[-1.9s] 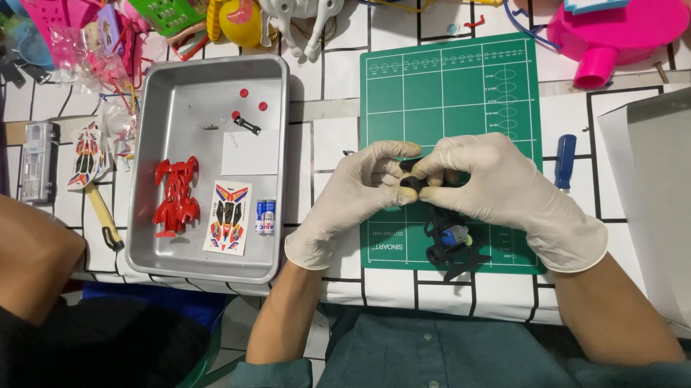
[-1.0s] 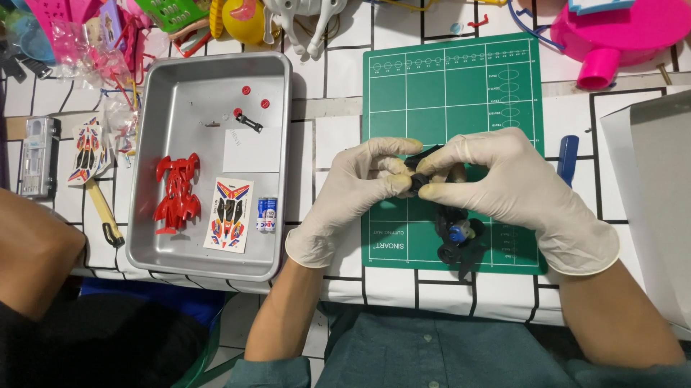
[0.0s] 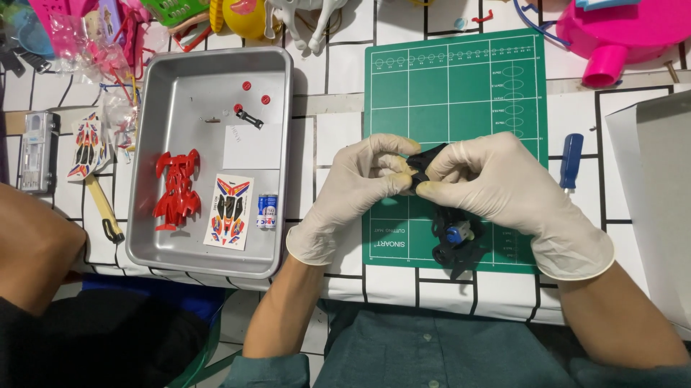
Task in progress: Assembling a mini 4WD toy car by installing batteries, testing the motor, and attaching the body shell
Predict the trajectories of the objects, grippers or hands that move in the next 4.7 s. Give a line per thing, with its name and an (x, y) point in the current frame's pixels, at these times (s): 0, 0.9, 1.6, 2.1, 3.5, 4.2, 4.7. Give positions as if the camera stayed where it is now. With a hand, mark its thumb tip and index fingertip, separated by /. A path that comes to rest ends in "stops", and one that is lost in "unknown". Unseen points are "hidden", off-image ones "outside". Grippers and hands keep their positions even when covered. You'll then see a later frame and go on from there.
black toy car chassis: (448, 209) (450, 203) (440, 181) (439, 182) (439, 171) stops
left hand: (414, 179)/(414, 152) (418, 180)/(420, 142) (403, 162)/(408, 150) (407, 162)/(415, 148) (358, 136)/(358, 126) (340, 142)/(354, 122) (352, 149)/(370, 135)
right hand: (419, 191)/(429, 191) (425, 177)/(427, 181) (458, 144)/(461, 106) (457, 151)/(448, 117) (462, 138)/(459, 114) stops

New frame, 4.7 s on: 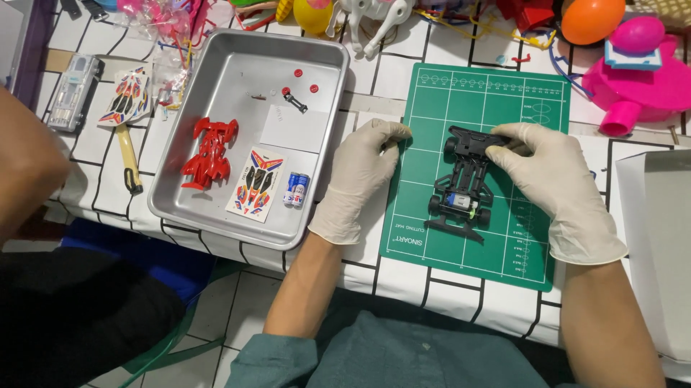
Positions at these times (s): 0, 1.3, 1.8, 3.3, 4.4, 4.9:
blue and white AA battery: (301, 190) (305, 181) (306, 187) (487, 153) (474, 177) (466, 174)
blue and white AA battery: (292, 189) (297, 181) (296, 185) (463, 159) hidden hidden
left hand: (390, 145)/(409, 136) (304, 192)/(312, 174) (302, 190)/(307, 179) (485, 136)/(486, 131) (451, 163)/(457, 122) (446, 164)/(450, 129)
right hand: (491, 151)/(490, 133) (493, 148)/(491, 131) (492, 148)/(491, 134) (501, 151)/(493, 138) (479, 201)/(485, 190) (466, 199)/(466, 187)

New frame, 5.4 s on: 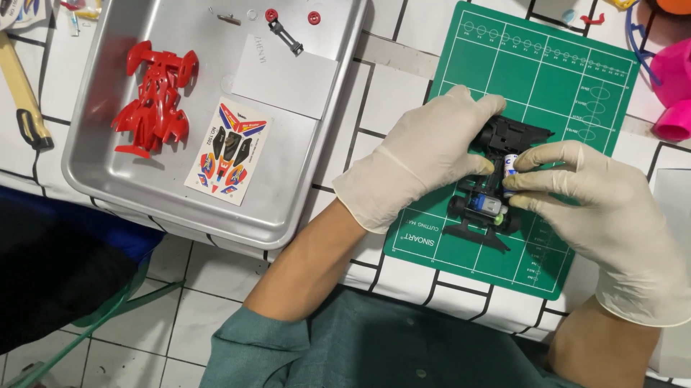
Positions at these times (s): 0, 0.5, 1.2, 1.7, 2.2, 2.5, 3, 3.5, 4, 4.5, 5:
black toy car chassis: (492, 180) (498, 172) (506, 170) (507, 170) (509, 169) (514, 167) (515, 169) (518, 170) (524, 170) (549, 188) (549, 188)
blue and white AA battery: (510, 174) (515, 164) (534, 162) (539, 162) (537, 161) (539, 160) (535, 161) (532, 161) (524, 162) (544, 171) (589, 187)
blue and white AA battery: hidden hidden hidden hidden hidden hidden hidden hidden hidden (515, 121) (550, 138)
left hand: (486, 168)/(496, 112) (492, 163)/(499, 104) (491, 217)/(503, 188) (492, 211)/(501, 187) (492, 208)/(500, 186) (497, 204)/(510, 185) (494, 202)/(500, 186) (487, 209)/(498, 175) (501, 205)/(515, 155) (552, 85)/(572, 57) (561, 123)/(555, 101)
right hand: (513, 207)/(513, 186) (512, 193)/(515, 175) (527, 189)/(520, 175) (528, 188)/(522, 170) (527, 186)/(522, 165) (530, 185)/(527, 160) (524, 186)/(522, 165) (523, 189)/(520, 171) (524, 184)/(515, 177) (547, 172)/(534, 172) (577, 157)/(603, 141)

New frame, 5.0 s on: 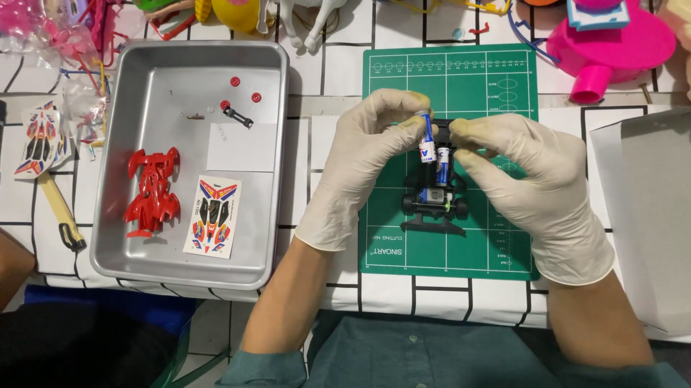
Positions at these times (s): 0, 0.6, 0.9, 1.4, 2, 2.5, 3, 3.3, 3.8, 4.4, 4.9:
blue and white AA battery: (426, 139) (445, 145) (451, 145) (442, 161) (435, 168) (429, 173) (429, 168) (426, 165) stops
left hand: (426, 126)/(420, 111) (451, 153)/(450, 120) (451, 152)/(447, 113) (410, 130)/(426, 106) (419, 174)/(427, 121) (423, 201)/(422, 113) (423, 200)/(425, 121) (427, 201)/(425, 121) (425, 200)/(422, 120) (426, 199)/(421, 119) (425, 198)/(422, 113)
right hand: (456, 148)/(462, 131) (444, 164)/(458, 120) (449, 162)/(461, 125) (442, 170)/(441, 146) (437, 178)/(429, 166) (433, 192)/(426, 166) (434, 182)/(425, 164) (431, 179)/(425, 165) (437, 175)/(426, 164) (438, 174)/(429, 171) (439, 177)/(431, 173)

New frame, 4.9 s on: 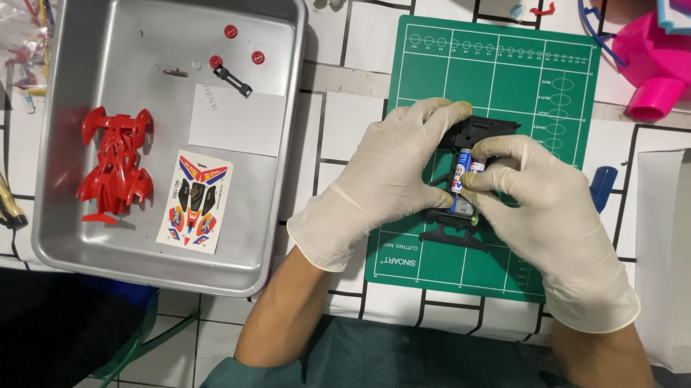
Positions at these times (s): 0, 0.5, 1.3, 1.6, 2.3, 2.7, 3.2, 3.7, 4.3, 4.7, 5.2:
black toy car chassis: (463, 180) (465, 176) (486, 196) (497, 193) (515, 187) (514, 168) (514, 160) (511, 141) (515, 128) (509, 132) (502, 137)
blue and white AA battery: (476, 172) (476, 172) (498, 190) (511, 189) (535, 185) (532, 173) (534, 156) (526, 127) (529, 121) (522, 124) (518, 123)
blue and white AA battery: (461, 171) (466, 166) (487, 191) (499, 188) (522, 184) (522, 174) (519, 164) (515, 145) (519, 139) (508, 138) (502, 135)
left hand: (452, 210)/(468, 112) (470, 180)/(451, 98) (497, 220)/(477, 117) (522, 215)/(496, 108) (550, 201)/(539, 183) (543, 172)/(533, 159) (527, 160)/(531, 147) (514, 152)/(516, 112) (514, 150)/(515, 111) (505, 146)/(507, 115) (501, 147)/(504, 108)
right hand: (474, 190)/(468, 186) (487, 198)/(472, 182) (531, 130)/(539, 114) (556, 118)/(566, 112) (600, 115)/(611, 109) (528, 210)/(552, 144) (526, 190)/(546, 160) (523, 164)/(543, 144) (527, 152)/(537, 150) (515, 158)/(529, 154) (507, 162)/(524, 152)

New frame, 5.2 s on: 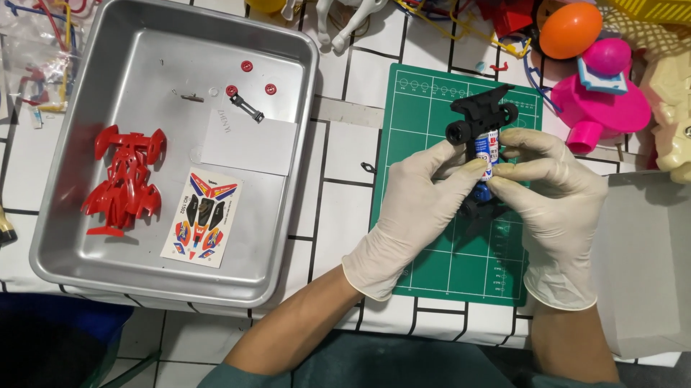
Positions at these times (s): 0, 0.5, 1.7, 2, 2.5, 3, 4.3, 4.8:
blue and white AA battery: (493, 149) (489, 156) (502, 161) (502, 159) (501, 160) (497, 157) (489, 161) (489, 162)
left hand: (484, 166)/(483, 137) (494, 173)/(486, 151) (491, 171)/(490, 154) (490, 171)/(485, 143) (500, 175)/(492, 160) (497, 171)/(490, 147) (508, 180)/(487, 154) (511, 180)/(488, 157)
right hand: (487, 179)/(500, 170) (479, 187)/(496, 177) (499, 182)/(516, 160) (499, 182)/(520, 161) (499, 185)/(517, 163) (474, 202)/(494, 154) (455, 201)/(478, 153) (454, 201)/(477, 154)

